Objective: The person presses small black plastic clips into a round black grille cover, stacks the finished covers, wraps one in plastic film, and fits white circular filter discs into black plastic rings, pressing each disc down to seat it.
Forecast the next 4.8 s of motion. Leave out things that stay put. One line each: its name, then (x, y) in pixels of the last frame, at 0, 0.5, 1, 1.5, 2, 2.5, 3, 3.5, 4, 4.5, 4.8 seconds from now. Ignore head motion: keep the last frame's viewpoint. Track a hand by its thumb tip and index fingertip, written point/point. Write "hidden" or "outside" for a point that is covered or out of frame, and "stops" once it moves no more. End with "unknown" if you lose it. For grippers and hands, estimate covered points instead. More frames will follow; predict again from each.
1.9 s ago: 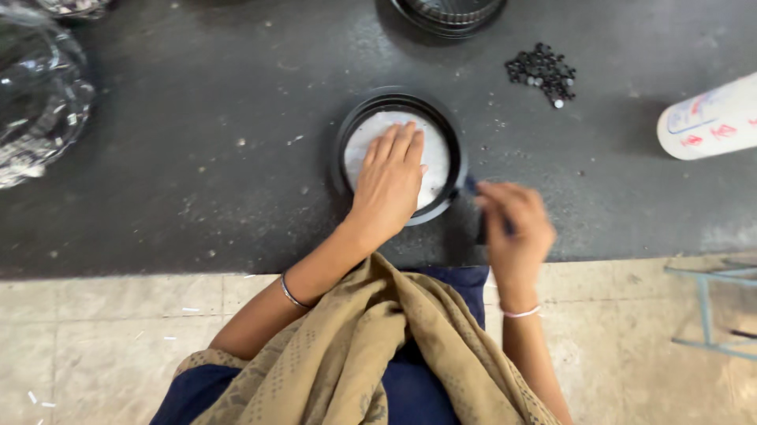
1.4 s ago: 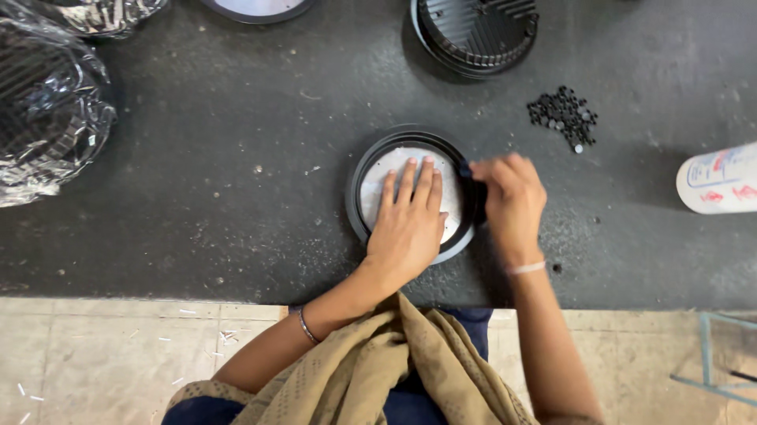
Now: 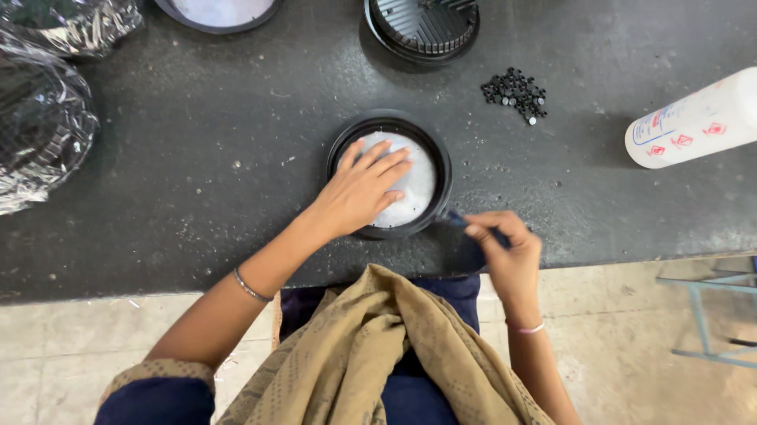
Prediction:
round black housing with white disc: (389, 174) (376, 180) (365, 179) stops
round black housing with white disc: (219, 6) (219, 6) (219, 6) (219, 6) (219, 6) (219, 6) (219, 6) (219, 6) (219, 6) outside (264, 45)
blue denim cloth: (475, 231) (478, 223) (476, 222) (409, 234) (351, 124) (422, 160) (445, 241) (491, 229) (490, 226) (487, 225) (484, 227)
left hand: (402, 192)/(410, 155) (323, 176)/(320, 134) (363, 148)/(377, 116) (381, 194)/(381, 161) (382, 194)/(381, 160) (383, 194)/(381, 161) (388, 190)/(385, 159) (381, 241)/(370, 209) (337, 194)/(338, 163) (276, 51)/(255, 13) (307, 90)/(302, 69)
right hand: (470, 229)/(470, 220) (471, 212)/(473, 205) (469, 214)/(472, 205) (423, 228)/(409, 220) (360, 113)/(347, 114) (428, 145)/(418, 149) (448, 240)/(443, 237) (499, 211)/(502, 205) (498, 209)/(500, 203) (497, 205)/(499, 198) (491, 208)/(494, 200)

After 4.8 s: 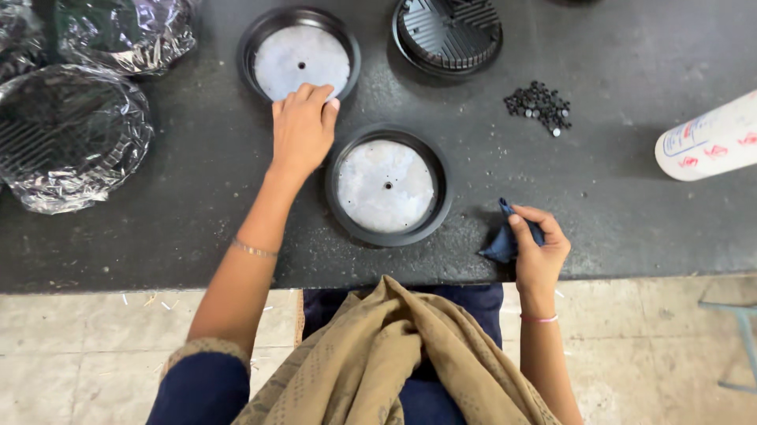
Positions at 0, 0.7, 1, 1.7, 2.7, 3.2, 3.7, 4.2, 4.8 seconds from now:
round black housing with white disc: (388, 185) (397, 160) (411, 143) (410, 182) (421, 178) (421, 177) (423, 176) (421, 181) (416, 183)
blue denim cloth: (506, 237) (468, 183) (487, 198) (479, 198) stops
small black plastic clip: hidden hidden hidden (529, 114) (410, 172) (410, 173) (420, 174) (420, 182) (413, 180)
left hand: (337, 104)/(333, 85) (385, 190)/(378, 166) (371, 93)/(382, 92) (382, 126)/(386, 130) (397, 122)/(394, 127) (397, 122)/(395, 128) (395, 122)/(394, 126) (393, 125)/(393, 127) (389, 130)/(392, 129)
right hand: (514, 218)/(516, 210) (461, 191)/(477, 165) (487, 200)/(496, 176) (531, 119)/(537, 110) (417, 179)/(412, 167) (415, 179)/(412, 167) (425, 167)/(418, 99) (423, 181)/(401, 113) (416, 182)/(395, 113)

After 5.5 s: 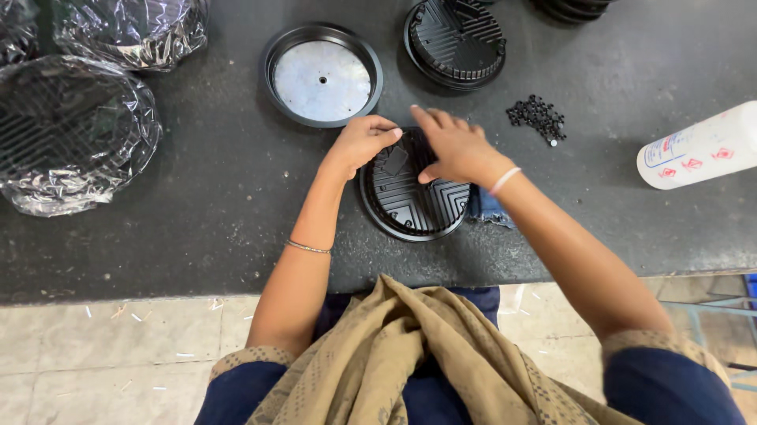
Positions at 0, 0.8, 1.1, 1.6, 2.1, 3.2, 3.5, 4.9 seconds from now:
round black housing with white disc: (416, 181) (455, 43) outside outside hidden hidden hidden hidden
round black housing with white disc: (323, 78) (323, 78) (323, 78) (323, 78) (323, 78) (431, 184) (415, 184) (407, 186)
left hand: (399, 134)/(399, 131) (298, 56)/(298, 39) (246, 58)/(241, 54) (248, 58)/(247, 56) (238, 60)/(241, 58) (381, 108)/(391, 132) (379, 125)/(381, 137) (373, 124)/(377, 139)
right hand: (430, 184)/(421, 111) (525, 58)/(533, 54) outside outside unknown

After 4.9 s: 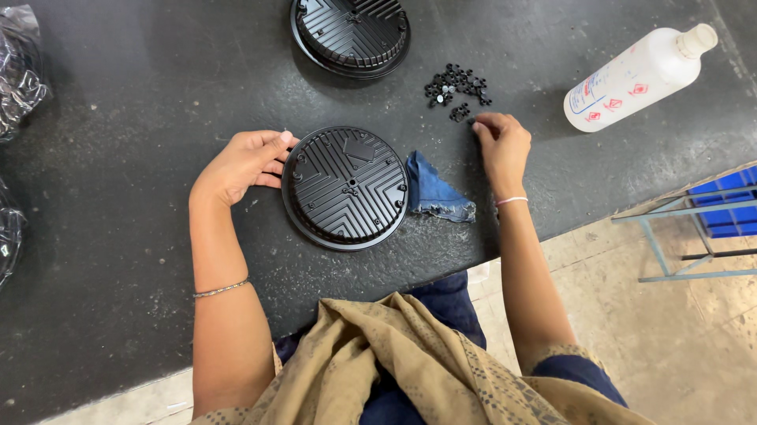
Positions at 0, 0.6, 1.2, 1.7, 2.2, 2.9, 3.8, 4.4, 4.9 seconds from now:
round black housing with white disc: (348, 187) (357, 182) (360, 180) (359, 180) (358, 181) (358, 181) (358, 182) (354, 184) (342, 165)
small black plastic clip: (471, 122) (476, 118) (357, 175) (355, 179) (355, 180) (355, 179) (365, 180) (361, 183) (347, 167)
left hand: (287, 135)/(299, 147) (294, 132)/(304, 145) (299, 128)/(309, 143) (299, 127)/(309, 142) (299, 129)/(309, 142) (298, 128)/(308, 142) (297, 127)/(310, 145) (296, 129)/(307, 146) (286, 128)/(294, 122)
right hand: (479, 125)/(481, 118) (480, 117)/(485, 111) (366, 178)/(356, 164) (364, 182)/(356, 170) (365, 184)/(357, 173) (365, 185)/(355, 170) (369, 183)/(333, 113) (367, 185)/(328, 115) (425, 134)/(421, 122)

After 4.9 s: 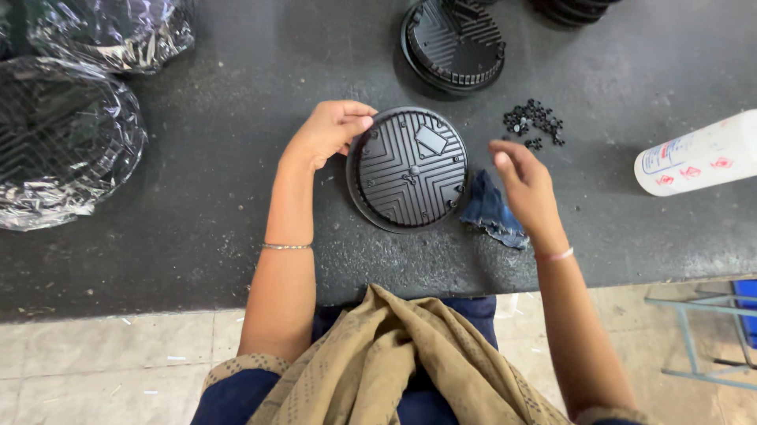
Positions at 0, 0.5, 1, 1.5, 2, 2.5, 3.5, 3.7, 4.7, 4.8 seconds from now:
round black housing with white disc: (408, 169) (400, 119) (382, 128) (380, 134) (379, 141) (379, 192) (390, 202) stops
blue denim cloth: (492, 211) (492, 211) (492, 211) (492, 211) (492, 211) (492, 211) (501, 227) (474, 226) (441, 197) (443, 187)
small black plastic clip: (413, 171) (398, 122) hidden hidden hidden hidden hidden hidden hidden hidden
left hand: (369, 123)/(376, 120) (335, 88)/(343, 82) (297, 54)/(359, 51) (283, 50)/(362, 50) (296, 56)/(369, 64) (375, 141)/(393, 130) (402, 186)/(405, 164) (411, 214)/(401, 174) stops
right hand: (497, 158)/(493, 146) (456, 168)/(446, 151) (442, 181)/(435, 163) (433, 181)/(454, 142) (439, 180)/(437, 157) (490, 222)/(485, 209) (483, 215)/(476, 201) (451, 231)/(448, 215) (468, 226)/(450, 218) (466, 211)/(449, 205)

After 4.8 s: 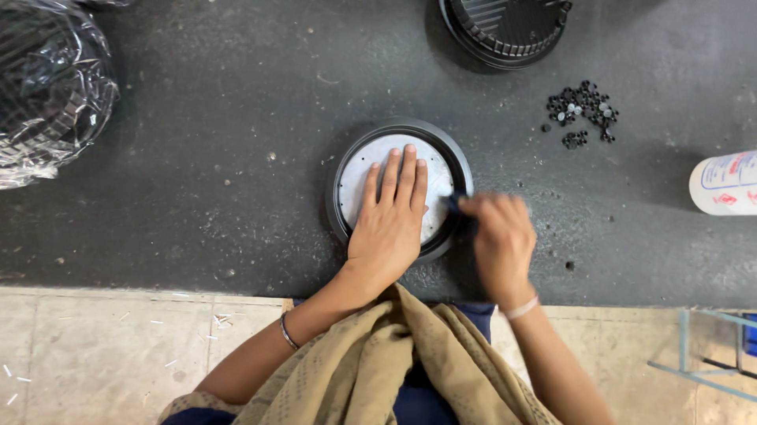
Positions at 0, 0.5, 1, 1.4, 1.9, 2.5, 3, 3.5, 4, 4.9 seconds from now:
blue denim cloth: (459, 210) (469, 227) (471, 315) (437, 215) (281, 235) (512, 311) (503, 266) (575, 296) (533, 267) (507, 263)
left hand: (418, 208)/(417, 161) (421, 207)/(416, 161) (426, 207)/(421, 166) (437, 224)/(427, 194) (440, 234)/(430, 212) (365, 280)/(346, 289) (301, 226)/(298, 224) (381, 270)/(377, 231) (432, 214)/(418, 159) (433, 215)/(418, 160)
right hand: (483, 211)/(465, 202) (481, 205)/(464, 198) (478, 246)/(467, 237) (462, 151)/(462, 142) (359, 175)/(338, 174) (471, 257)/(447, 246) (479, 200)/(466, 194) (528, 242)/(530, 230) (471, 230)/(466, 214) (471, 241)/(461, 235)

